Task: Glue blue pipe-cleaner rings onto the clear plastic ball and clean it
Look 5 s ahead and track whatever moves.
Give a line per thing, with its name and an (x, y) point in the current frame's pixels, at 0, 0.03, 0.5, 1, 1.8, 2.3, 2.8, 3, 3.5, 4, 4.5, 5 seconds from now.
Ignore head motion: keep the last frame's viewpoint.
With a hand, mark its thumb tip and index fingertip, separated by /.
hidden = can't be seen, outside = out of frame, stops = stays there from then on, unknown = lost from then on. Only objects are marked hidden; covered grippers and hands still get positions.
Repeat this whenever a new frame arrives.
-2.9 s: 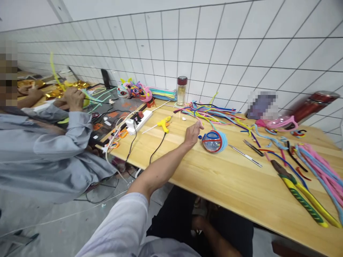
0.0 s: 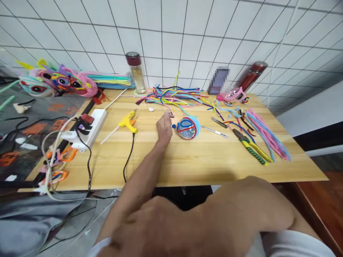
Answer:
left hand: (165, 111)/(174, 117) (165, 111)/(174, 118) (170, 111)/(177, 117) (192, 123)/(187, 111) (191, 135)/(188, 116) (194, 134)/(190, 117) (194, 135)/(191, 118) (193, 135)/(191, 117) (195, 135)/(193, 118) (194, 136)/(194, 119) (194, 135)/(193, 117) (194, 136)/(195, 119)

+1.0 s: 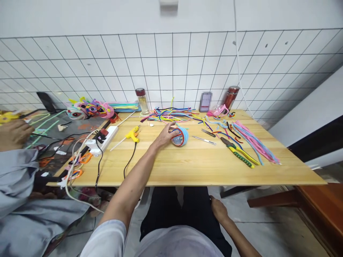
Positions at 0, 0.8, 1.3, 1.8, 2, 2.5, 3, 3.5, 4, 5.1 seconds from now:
left hand: (178, 131)/(177, 124) (181, 142)/(177, 127) (184, 142)/(179, 127) (184, 143)/(180, 128) (184, 143)/(179, 128) (185, 142)/(181, 128) (185, 143)/(183, 129) (184, 143)/(181, 128) (184, 143)/(183, 129) (185, 145)/(185, 131)

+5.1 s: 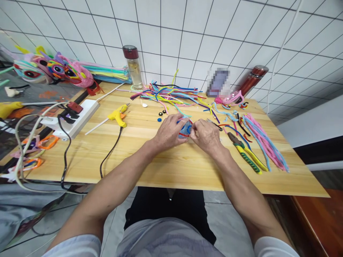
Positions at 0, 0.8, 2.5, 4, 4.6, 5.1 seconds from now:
clear plastic ball with blue and red pipe cleaners: (185, 128) (186, 123) (189, 122) (191, 120) stops
left hand: (186, 138)/(190, 120) (193, 136)/(180, 112) (176, 125)/(177, 126) (177, 124)/(177, 124) (170, 122)/(171, 124) (178, 123)/(178, 123)
right hand: (195, 128)/(193, 130) (200, 120)/(188, 117) (192, 123)/(194, 114) (194, 122)/(195, 112) (198, 120)/(195, 112) (195, 123)/(197, 111)

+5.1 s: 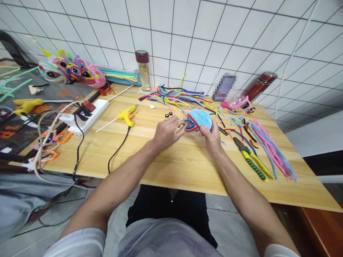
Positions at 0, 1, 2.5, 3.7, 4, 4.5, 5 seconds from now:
clear plastic ball with blue and red pipe cleaners: (198, 121) (200, 120) (201, 121) (189, 127) stops
left hand: (185, 125)/(185, 126) (181, 125)/(181, 126) (186, 126)/(180, 119) (192, 139)/(187, 115) (191, 138)/(186, 115) (192, 139)/(184, 115) (182, 122)/(187, 118)
right hand: (201, 126)/(204, 114) (205, 126)/(207, 114) (212, 122)/(203, 116) (201, 128)/(200, 132) (210, 127)/(208, 130) (196, 131)/(197, 122) (200, 127)/(197, 122)

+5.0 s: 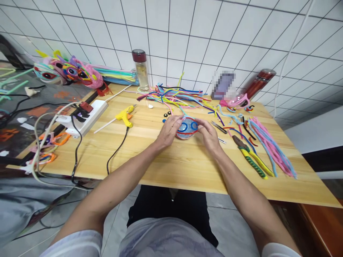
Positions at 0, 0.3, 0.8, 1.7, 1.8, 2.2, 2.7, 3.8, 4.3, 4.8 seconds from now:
slim silver craft knife: (221, 141) (221, 141) (221, 141) (221, 141) (221, 141) (221, 141) (209, 132) (198, 121) (196, 125) (197, 127)
left hand: (180, 121)/(185, 117) (184, 124)/(186, 117) (183, 130)/(187, 116) (188, 135)/(179, 115) (188, 135)/(181, 116) (188, 137)/(185, 117) (189, 138)/(186, 118) (192, 139)/(184, 116) stops
right hand: (198, 126)/(195, 121) (203, 125)/(202, 122) (195, 128)/(195, 121) (210, 125)/(203, 124) (220, 120)/(214, 119) (222, 125)/(221, 125) (209, 134)/(209, 135) (198, 133)/(194, 132) (197, 136)/(193, 136) (197, 136)/(194, 138)

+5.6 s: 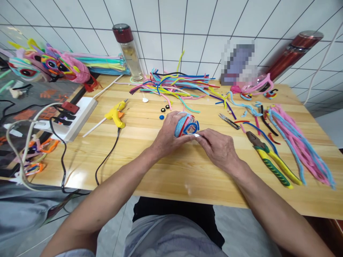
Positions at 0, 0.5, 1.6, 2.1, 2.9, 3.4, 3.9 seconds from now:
slim silver craft knife: (196, 136) (198, 134) (200, 135) (199, 136) (204, 138) (205, 138) (213, 141)

